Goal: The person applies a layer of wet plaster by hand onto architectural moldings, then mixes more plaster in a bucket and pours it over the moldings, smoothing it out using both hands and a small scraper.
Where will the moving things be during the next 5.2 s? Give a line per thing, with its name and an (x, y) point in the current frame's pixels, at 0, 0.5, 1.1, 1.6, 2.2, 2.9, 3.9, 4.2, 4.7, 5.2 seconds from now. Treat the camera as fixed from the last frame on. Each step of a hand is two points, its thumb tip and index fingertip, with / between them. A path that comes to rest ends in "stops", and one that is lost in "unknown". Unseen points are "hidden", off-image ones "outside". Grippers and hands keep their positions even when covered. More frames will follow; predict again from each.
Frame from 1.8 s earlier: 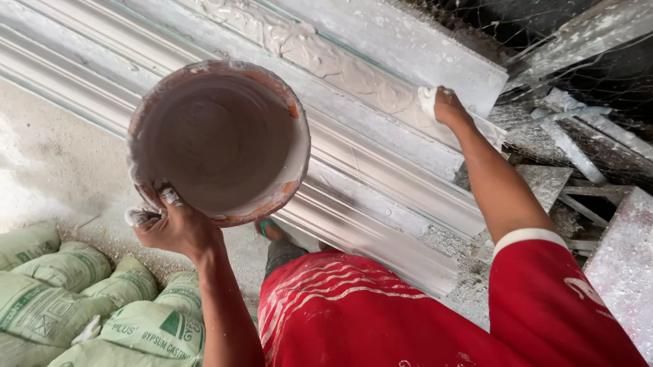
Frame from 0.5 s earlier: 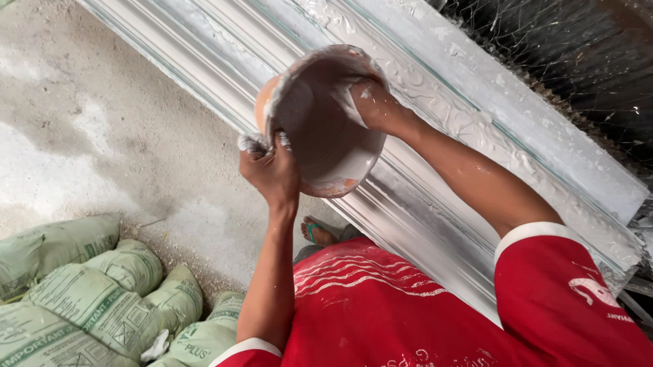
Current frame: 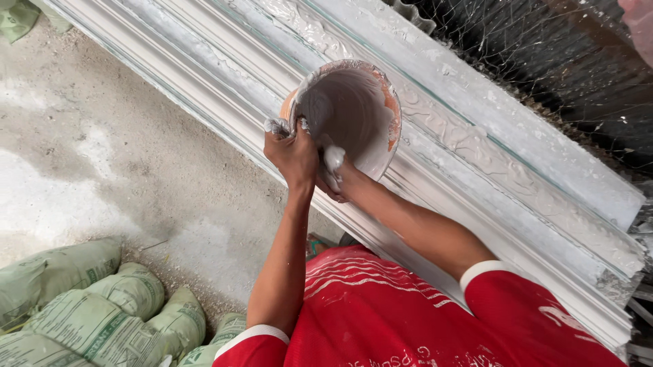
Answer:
orange plaster-coated bucket: (342, 124) (289, 113) (168, 26) outside outside outside outside outside outside outside
left hand: (299, 128)/(294, 142) (238, 134)/(239, 144) (122, 69)/(117, 73) (5, 2)/(16, 18) outside outside outside outside outside outside
right hand: (310, 141)/(314, 146) (347, 72)/(358, 93) (391, 15)/(378, 32) outside outside outside outside outside outside outside

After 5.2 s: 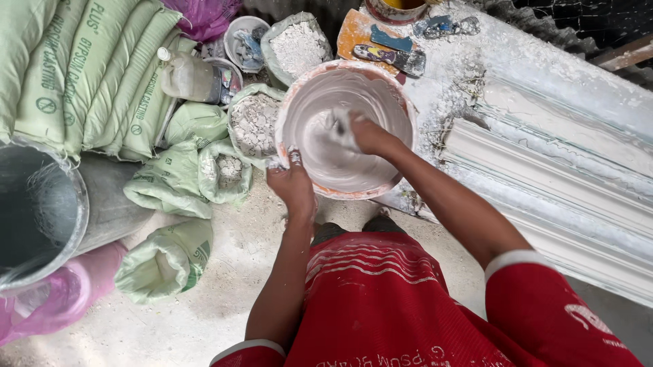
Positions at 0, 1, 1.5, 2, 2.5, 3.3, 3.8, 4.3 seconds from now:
orange plaster-coated bucket: (346, 129) (356, 144) stops
small flat blue scraper: (434, 24) (434, 24) (434, 24) (434, 24) (434, 24) (434, 24) (433, 27) (443, 34)
left hand: (296, 155)/(286, 152) (280, 218)/(259, 210) (341, 249)/(321, 250) (410, 244)/(406, 227) (511, 173)/(499, 167) (416, 47)/(420, 20) (416, 47)/(408, 20) (430, 63)/(419, 60)
right hand: (327, 132)/(334, 123) (413, 95)/(409, 109) (346, 104)/(346, 103) (489, 119)/(481, 112) (615, 143)/(602, 135) (629, 121)/(620, 115) (594, 124)/(590, 120) (599, 134)/(592, 129)

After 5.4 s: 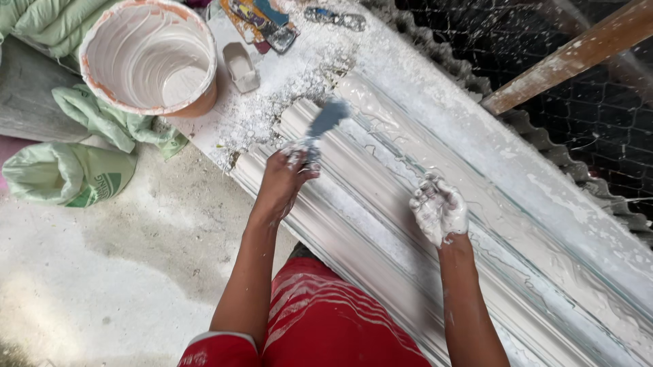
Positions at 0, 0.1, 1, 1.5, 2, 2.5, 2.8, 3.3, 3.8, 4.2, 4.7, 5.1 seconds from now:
small flat blue scraper: (322, 124) (300, 118) (305, 91) (319, 79) (340, 78) (341, 77) (343, 77) (339, 74) (341, 77) stops
left hand: (307, 156)/(313, 154) (292, 154)/(297, 151) (307, 129)/(304, 121) (319, 114)/(316, 107) (331, 110)/(329, 103) (335, 111)/(330, 98) (335, 109)/(332, 97) (338, 103)/(335, 87) (340, 108)/(339, 89) (343, 109)/(338, 92) stops
right hand: (442, 189)/(432, 181) (437, 186)/(426, 177) (349, 101)/(352, 75) (374, 48)/(361, 62) (349, 105)/(348, 80) (344, 87)/(348, 82) (343, 78)/(346, 75) (355, 71)/(359, 63) (348, 79)/(345, 56) (349, 82)/(350, 50) stops

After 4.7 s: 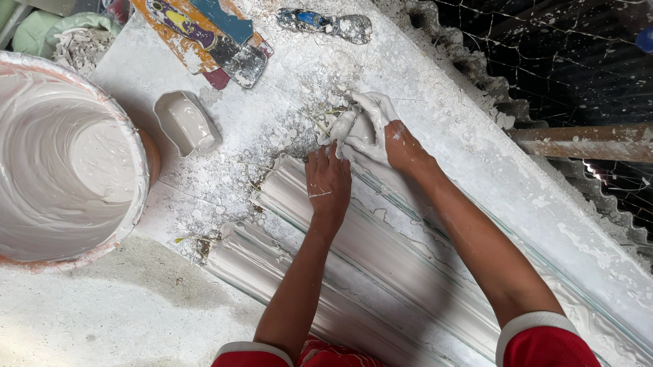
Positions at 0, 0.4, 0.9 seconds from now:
left hand: (342, 166)/(336, 149) (341, 166)/(336, 149) (357, 175)/(354, 153)
right hand: (350, 147)/(351, 98) (352, 149)/(351, 102) (362, 169)/(364, 117)

